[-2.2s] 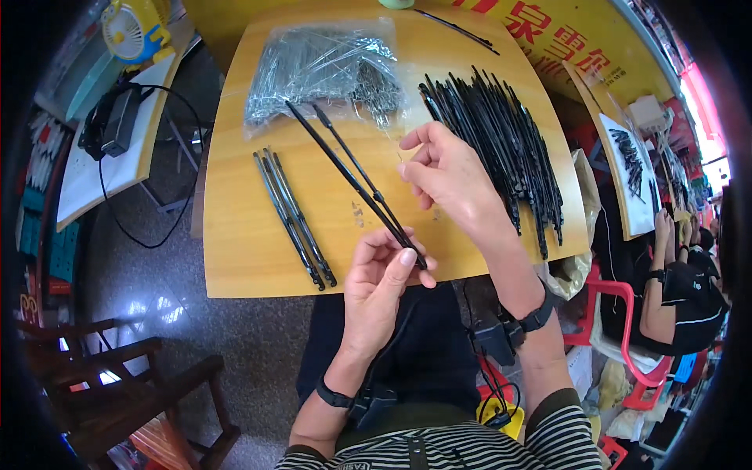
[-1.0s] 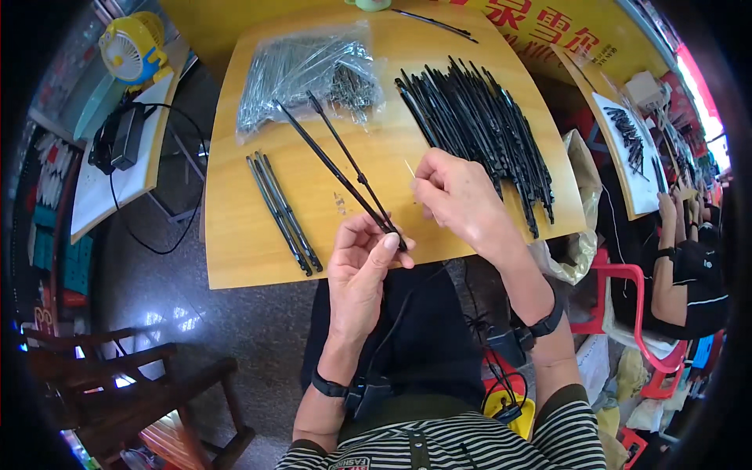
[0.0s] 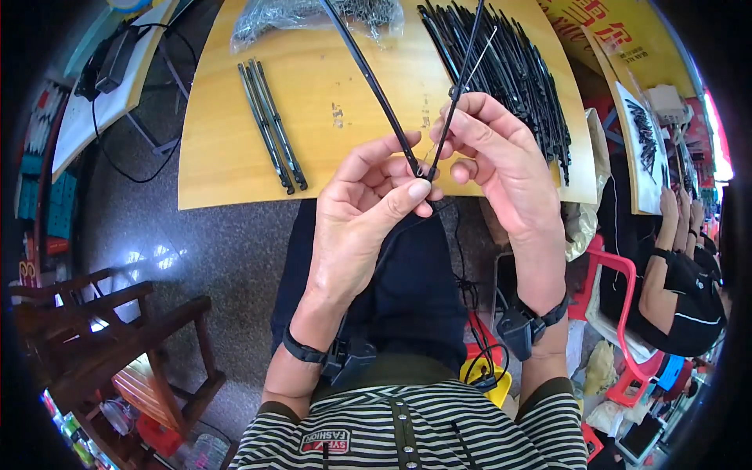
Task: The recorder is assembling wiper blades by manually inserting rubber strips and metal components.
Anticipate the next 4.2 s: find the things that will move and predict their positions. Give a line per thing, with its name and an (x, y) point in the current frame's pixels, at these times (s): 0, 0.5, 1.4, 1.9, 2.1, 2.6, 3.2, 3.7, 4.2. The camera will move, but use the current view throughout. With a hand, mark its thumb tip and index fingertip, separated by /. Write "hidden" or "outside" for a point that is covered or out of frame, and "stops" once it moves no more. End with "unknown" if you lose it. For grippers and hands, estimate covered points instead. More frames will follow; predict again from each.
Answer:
black hinged rib: (381, 100) (374, 102) (359, 98) (394, 101) (403, 98) (405, 96) (419, 100) (421, 115) (408, 120)
thin hooked metal wire: (458, 96) (452, 99) (442, 97) (446, 82) (449, 95) (467, 97) (474, 99) (456, 99) (439, 107)
left hand: (424, 185)/(412, 139) (418, 187)/(406, 135) (403, 180)/(399, 134) (400, 174)/(400, 170) (405, 178)/(405, 171) (408, 186)/(409, 177) (414, 184)/(411, 176) (419, 159)/(421, 154) (409, 165)/(413, 161)
right hand: (465, 115)/(452, 113) (460, 114)/(447, 113) (455, 103)/(439, 101) (447, 112)/(427, 95) (441, 112)/(430, 89) (471, 116)/(450, 97) (474, 111)/(459, 106) (449, 124)/(444, 122) (428, 130)/(431, 130)

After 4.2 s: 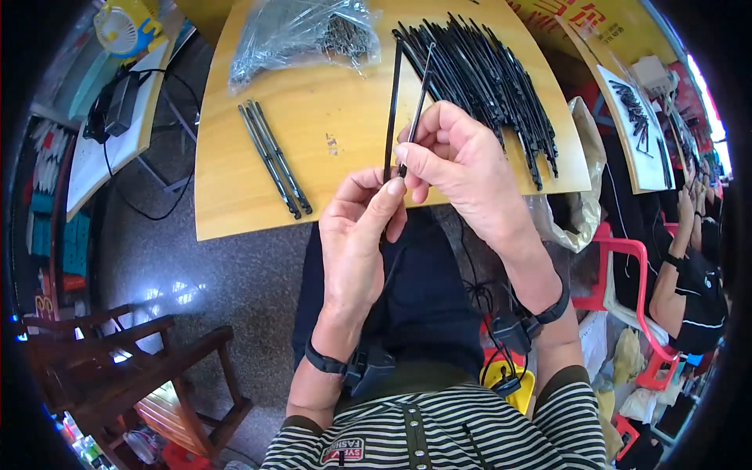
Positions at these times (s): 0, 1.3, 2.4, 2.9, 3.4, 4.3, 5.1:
black hinged rib: (389, 143) (255, 178) (265, 172) (261, 166) (263, 164) hidden hidden
black hinged rib: hidden hidden hidden hidden (450, 67) (425, 137) (354, 133)
left hand: (395, 183)/(399, 179) (267, 185)/(247, 169) (266, 170)/(263, 160) (270, 171)/(267, 163) (272, 167)/(269, 161) (384, 186)/(418, 176) (375, 184)/(370, 155)
right hand: (406, 149)/(410, 149) (481, 238)/(475, 224) (448, 109)/(445, 78) (415, 51)/(421, 38) (433, 23)/(442, 27) (434, 250)/(421, 239) (374, 81)/(380, 76)

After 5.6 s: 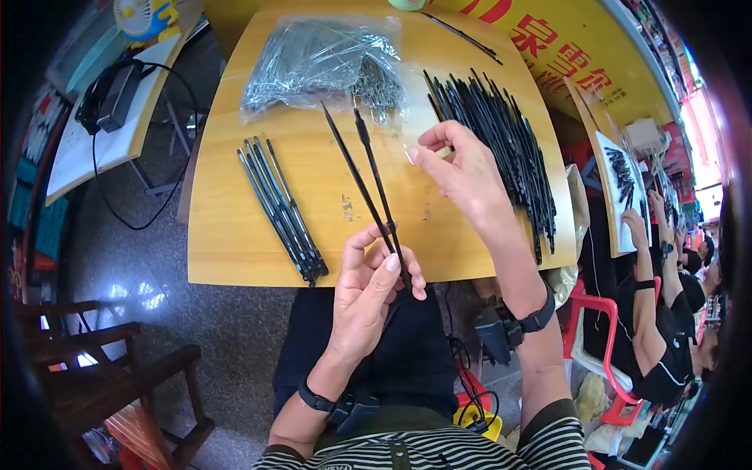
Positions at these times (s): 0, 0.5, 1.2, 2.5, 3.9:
black hinged rib: (371, 200) (364, 202) (380, 204) (387, 206) (445, 226)
thin hooked metal wire: (409, 153) (404, 144) (459, 212) (447, 215) (495, 222)
left hand: (393, 259)/(388, 223) (391, 256)/(381, 218) (413, 279)/(414, 251) (415, 282)/(413, 238) (432, 287)/(432, 277)
right hand: (418, 156)/(424, 153) (410, 150)/(415, 148) (463, 216)/(463, 217) (455, 221)/(443, 221) (499, 225)/(485, 225)

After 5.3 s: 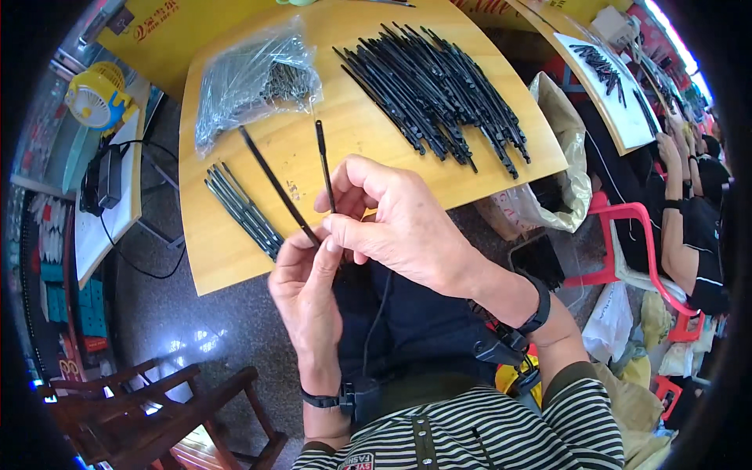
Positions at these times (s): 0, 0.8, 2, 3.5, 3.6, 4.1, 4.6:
black hinged rib: (301, 221) (234, 226) hidden hidden hidden hidden hidden
black hinged rib: hidden hidden (417, 149) (368, 136) (366, 138) (360, 142) (359, 160)
thin hooked metal wire: hidden hidden hidden (330, 116) (341, 120) (341, 122) (382, 120)
left hand: (329, 242)/(328, 233) (239, 227)/(231, 225) (411, 203)/(427, 187) (379, 202)/(389, 194) (377, 204)/(387, 194) (381, 203)/(386, 190) (394, 229)/(393, 210)
right hand: (330, 223)/(336, 215) (400, 119)/(414, 109) (432, 168)/(430, 161) (328, 119)/(344, 121) (343, 124)/(357, 125) (355, 125)/(366, 130) (390, 135)/(391, 139)

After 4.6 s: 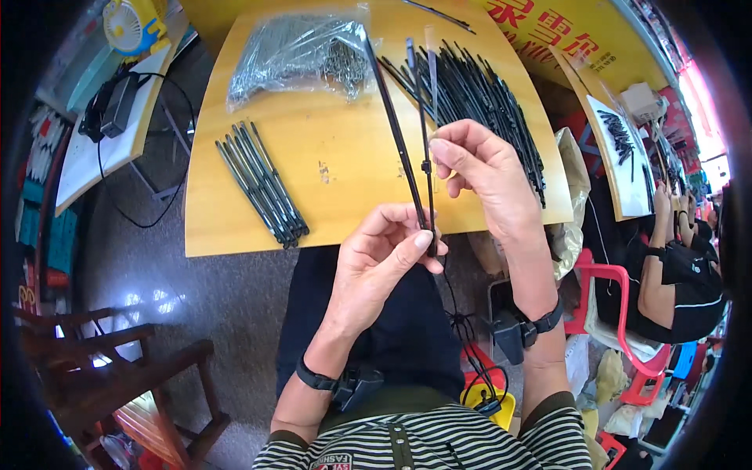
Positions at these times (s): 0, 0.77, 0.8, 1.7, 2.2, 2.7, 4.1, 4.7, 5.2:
black hinged rib: (408, 162) (384, 163) (383, 163) (379, 160) (379, 159) (382, 158) (402, 150) (402, 165) (398, 173)
thin hooked metal wire: (436, 132) (440, 159) (439, 160) (420, 168) (416, 168) (413, 165) (448, 162) (446, 157) (428, 162)
left hand: (425, 237)/(426, 219) (413, 236)/(406, 196) (413, 236)/(405, 196) (408, 237)/(397, 189) (407, 237)/(397, 192) (406, 238)/(399, 195) (401, 239)/(395, 227) (404, 227)/(399, 224) (396, 214)/(399, 206)
right hand: (440, 148)/(437, 152) (447, 168)/(436, 169) (446, 169)/(435, 169) (431, 171)/(418, 180) (428, 171)/(415, 181) (422, 172)/(413, 181) (459, 159)/(436, 150) (437, 171)/(429, 172) (420, 191)/(413, 181)

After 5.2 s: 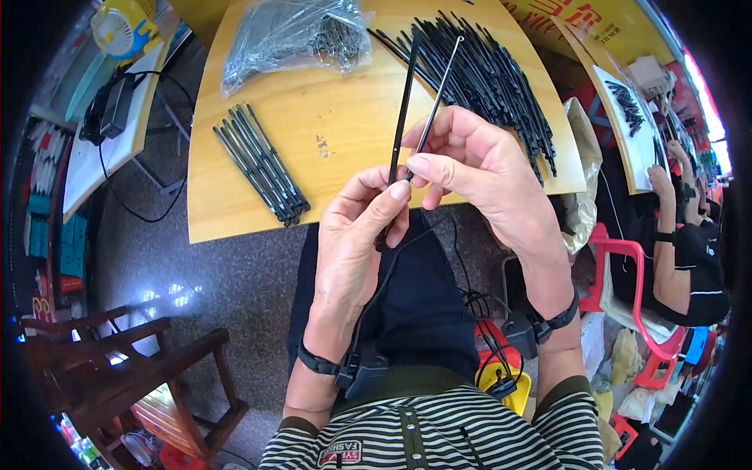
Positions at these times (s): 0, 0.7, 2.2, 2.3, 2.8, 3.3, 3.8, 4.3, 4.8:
black hinged rib: (397, 141) (361, 151) hidden hidden hidden hidden hidden hidden hidden
thin hooked metal wire: (428, 127) (381, 138) hidden hidden hidden hidden hidden hidden hidden
black hinged rib: hidden hidden (456, 100) (455, 112) (404, 118) (357, 105) (313, 120) stops
thin hooked metal wire: hidden hidden hidden hidden hidden hidden hidden (335, 77) (364, 97)
left hand: (398, 184)/(401, 176) (363, 198)/(357, 185) (432, 187)/(442, 167) (441, 183)/(452, 161) (408, 177)/(416, 145) (371, 169)/(374, 135) (369, 172)/(370, 153) (364, 173)/(363, 150) (366, 170)/(361, 150)
right hand: (420, 157)/(414, 148) (377, 164)/(377, 158) (464, 135)/(463, 141) (467, 153)/(464, 158) (432, 163)/(430, 171) (365, 93)/(375, 106) (340, 65)/(353, 68) (340, 75)/(351, 78) (375, 104)/(375, 106)

